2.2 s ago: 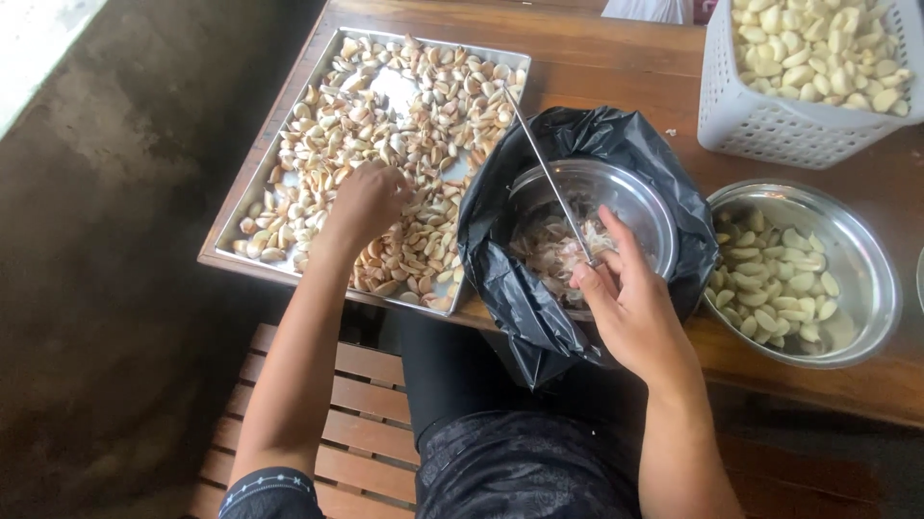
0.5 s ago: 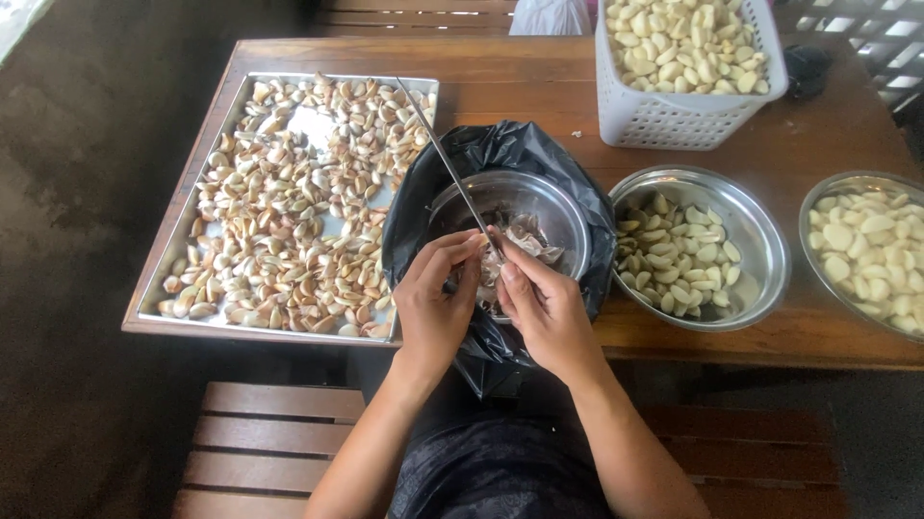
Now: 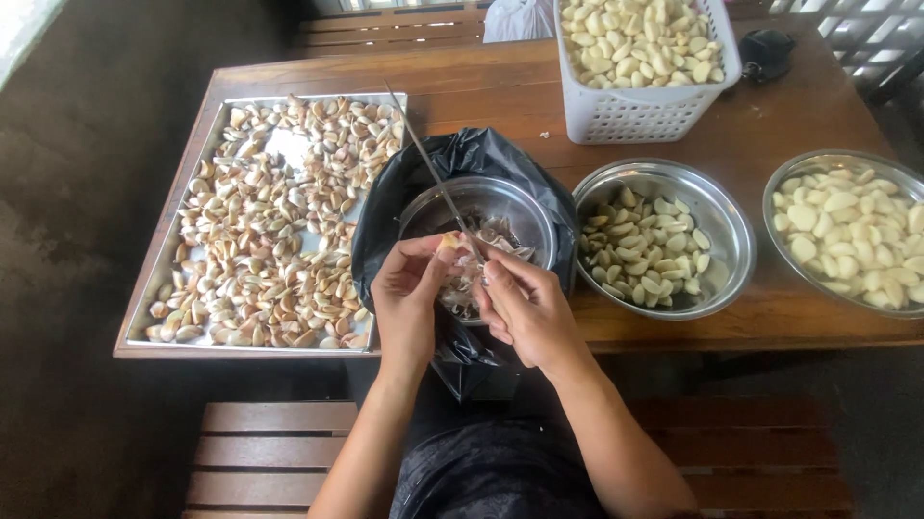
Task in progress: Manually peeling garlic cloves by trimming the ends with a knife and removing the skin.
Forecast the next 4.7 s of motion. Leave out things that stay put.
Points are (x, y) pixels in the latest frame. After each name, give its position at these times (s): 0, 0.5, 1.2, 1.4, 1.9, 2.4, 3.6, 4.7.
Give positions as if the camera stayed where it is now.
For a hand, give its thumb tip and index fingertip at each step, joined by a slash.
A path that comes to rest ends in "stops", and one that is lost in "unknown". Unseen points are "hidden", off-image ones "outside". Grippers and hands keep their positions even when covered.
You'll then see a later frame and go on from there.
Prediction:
long kitchen knife: (455, 213) (459, 225) (472, 228) (468, 225) (460, 230) (448, 224) (439, 198) (436, 206)
garlic clove: (452, 242) (468, 253) (463, 253) (464, 252) (463, 250) (455, 241) (444, 239) (432, 253)
left hand: (455, 248)/(450, 237) (468, 258)/(458, 252) (455, 248)/(460, 240) (456, 250)/(461, 241) (460, 249)/(461, 233) (454, 246)/(459, 222) (442, 249)/(438, 235) (441, 262)/(397, 209)
right hand: (489, 266)/(468, 239) (494, 276)/(472, 248) (510, 274)/(485, 251) (509, 274)/(484, 251) (506, 273)/(479, 258) (501, 263)/(466, 239) (490, 257)/(459, 237) (471, 274)/(464, 231)

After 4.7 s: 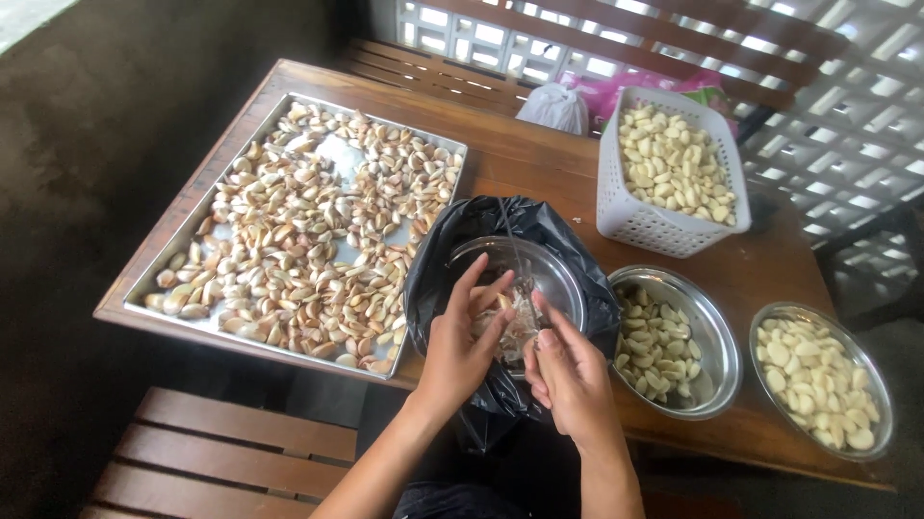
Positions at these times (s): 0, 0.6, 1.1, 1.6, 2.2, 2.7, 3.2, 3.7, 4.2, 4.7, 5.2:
long kitchen knife: (518, 262) (499, 265) (526, 266) (525, 283) (512, 269) (523, 276) (521, 278) (533, 279) (501, 277) (531, 273) (501, 276)
garlic clove: (504, 303) (517, 314) (512, 309) (519, 315) (520, 318) (515, 307) (511, 304) (511, 309) stops
left hand: (509, 313)/(483, 255) (520, 330)/(494, 261) (526, 321)/(519, 295) (536, 330)/(522, 302) (531, 331)/(524, 307) (524, 320)/(509, 291) (518, 311)/(506, 286) (522, 318)/(512, 293) (530, 328)/(518, 308) (509, 309)/(511, 297) (513, 312)/(512, 295)
right hand: (539, 333)/(532, 290) (538, 341)/(518, 309) (549, 338)/(533, 308) (557, 347)/(540, 308) (550, 347)/(532, 312) (551, 345)/(535, 312) (549, 348)/(532, 314) (557, 342)/(543, 306) (542, 350)/(523, 311) (553, 334)/(540, 306) (536, 342)/(520, 301)

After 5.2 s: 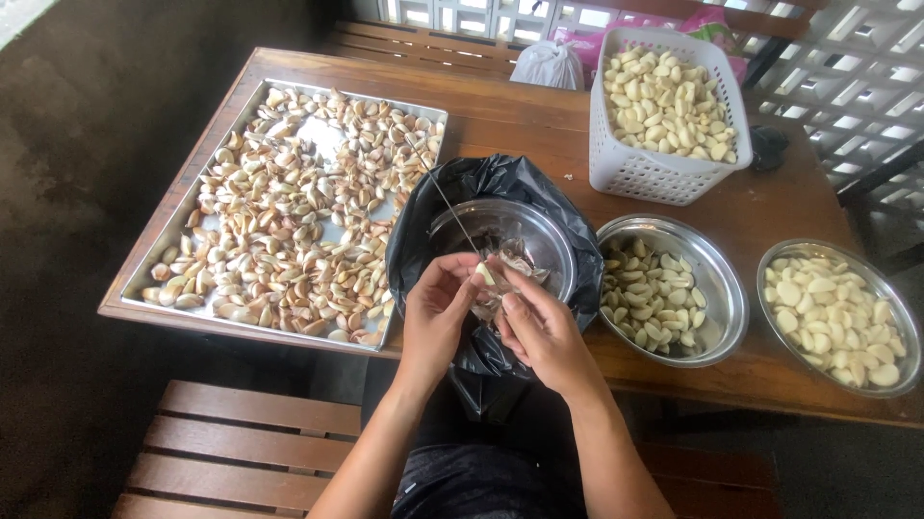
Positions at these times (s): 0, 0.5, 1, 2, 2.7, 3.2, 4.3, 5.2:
long kitchen knife: (468, 236) (476, 241) (493, 237) (474, 242) (508, 228) (486, 231) (471, 240) (475, 232)
left hand: (484, 272)/(483, 256) (491, 276)/(484, 260) (495, 275)/(487, 256) (484, 273)/(475, 259) (481, 279)/(476, 256) (655, 276)/(663, 252) (326, 196)/(339, 185) (421, 235)/(421, 221)
right hand: (508, 299)/(491, 261) (508, 300)/(491, 267) (516, 293)/(502, 260) (511, 304)/(494, 265) (530, 279)/(517, 252) (504, 285)/(503, 299) (485, 287)/(496, 298) (509, 280)/(495, 247)

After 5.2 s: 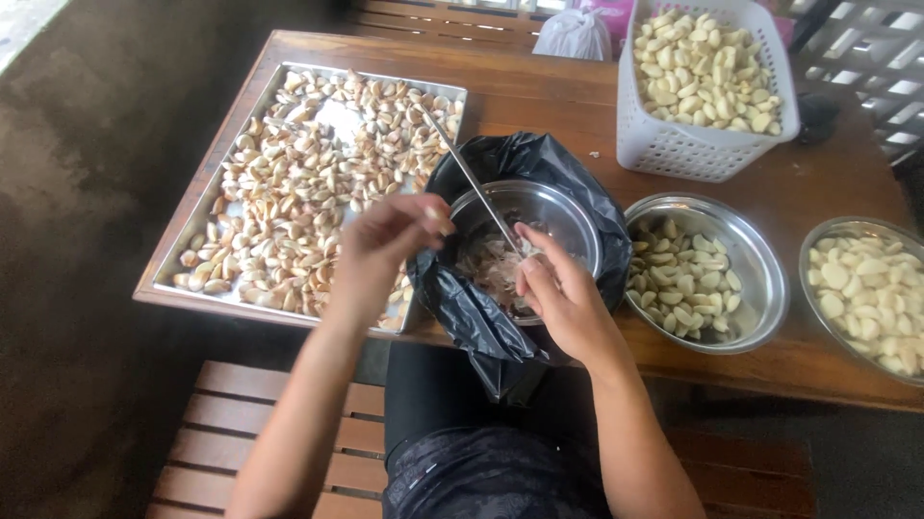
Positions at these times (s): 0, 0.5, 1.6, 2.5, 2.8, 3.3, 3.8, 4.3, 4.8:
long kitchen knife: (495, 215) (481, 225) (477, 219) (505, 216) (471, 226) (468, 227) (475, 224) (513, 209) (481, 228)
garlic clove: (435, 218) (496, 243) (493, 252) (497, 257) stops
left hand: (438, 220)/(438, 204) (499, 249)/(498, 229) (496, 251)/(495, 241) (495, 262)/(493, 245) (493, 257)/(491, 244) (489, 257)/(488, 250) (500, 263)/(499, 249) stops
right hand: (530, 265)/(516, 230) (531, 292)/(505, 248) (529, 290)/(503, 257) (547, 275)/(531, 235) (526, 292)/(509, 248) (522, 293)/(499, 259) (531, 286)/(506, 262) (550, 264)/(534, 231) (523, 281)/(505, 245)

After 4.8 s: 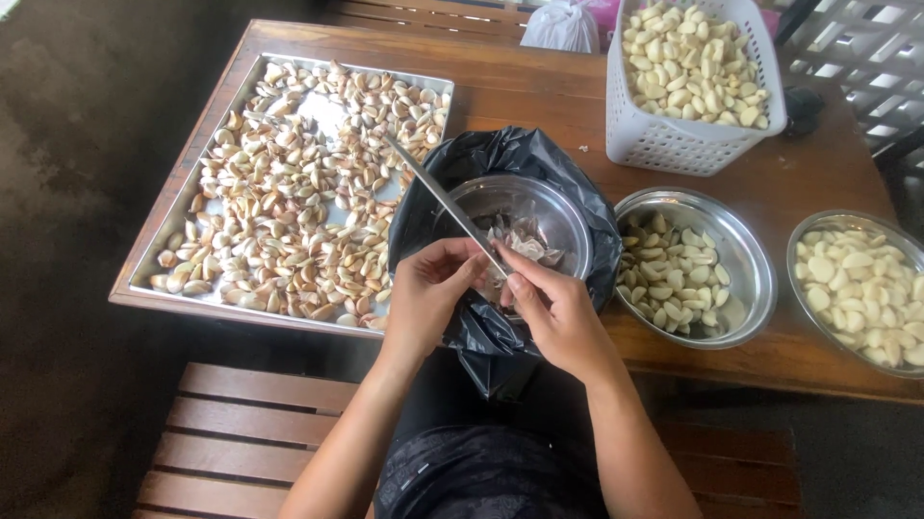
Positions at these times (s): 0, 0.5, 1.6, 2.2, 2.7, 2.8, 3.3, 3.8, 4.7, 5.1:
long kitchen knife: (469, 228) (498, 221) (513, 211) (485, 223) (497, 219) (495, 221) (509, 210) (468, 226) (488, 215) (506, 211)
left hand: (491, 261)/(490, 251) (482, 247)/(485, 233) (501, 273)/(483, 235) (506, 270)/(490, 244) (501, 260)/(494, 241) (505, 260)/(496, 242) (493, 256)/(484, 233) (500, 266)/(484, 240) (505, 260)/(497, 245) (467, 242)/(474, 229)
right hand: (512, 282)/(494, 245) (531, 270)/(511, 241) (537, 264)/(523, 230) (520, 278)/(501, 245) (527, 276)/(508, 241) (527, 277)/(507, 242) (536, 267)/(518, 234) (514, 283)/(494, 249) (526, 273)/(505, 245) (537, 267)/(520, 239)

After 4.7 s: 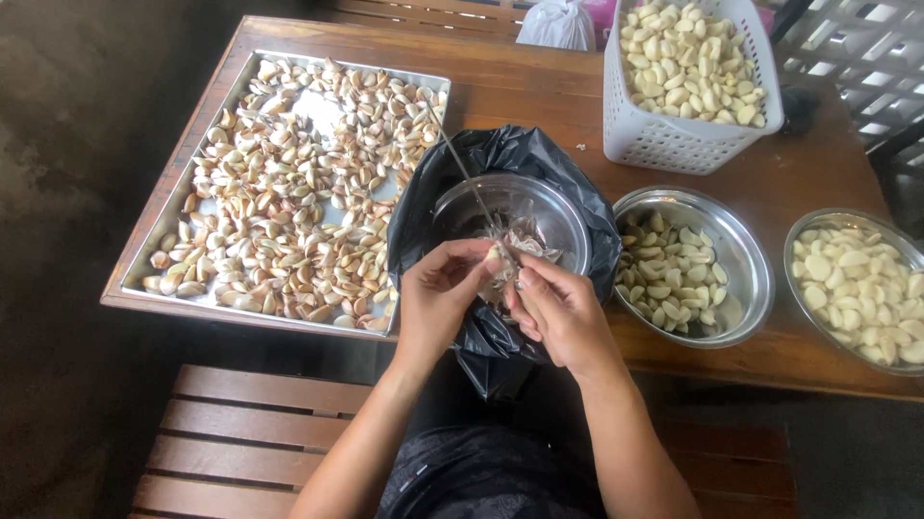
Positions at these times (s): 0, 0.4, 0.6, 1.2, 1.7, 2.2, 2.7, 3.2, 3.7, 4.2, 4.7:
long kitchen knife: (487, 215) (506, 210) (499, 214) (496, 213) (473, 209) (475, 222) (488, 205) (462, 215) (455, 216) (491, 207) (501, 203)
garlic clove: (494, 255) (471, 249) hidden hidden hidden hidden hidden hidden hidden hidden hidden
garlic clove: hidden hidden hidden hidden hidden (261, 189) (361, 202) (481, 249) (482, 253) (487, 247) (496, 234)
left hand: (504, 260)/(496, 244) (466, 242)/(473, 229) (499, 251)/(504, 236) (693, 279)/(702, 242) (272, 225)/(266, 209) (274, 198)/(261, 185) (369, 211)/(360, 195) (488, 253)/(485, 243) (487, 253)/(482, 245) (489, 245)/(483, 230) (499, 241)/(492, 221)
right hand: (525, 274)/(505, 245) (536, 266)/(519, 238) (526, 265)/(507, 248) (501, 264)/(522, 259) (497, 272)/(504, 201) (502, 271)/(525, 208) (524, 257)/(508, 224) (516, 278)/(492, 239) (519, 281)/(492, 247) (526, 267)/(498, 240) (530, 252)/(503, 255)

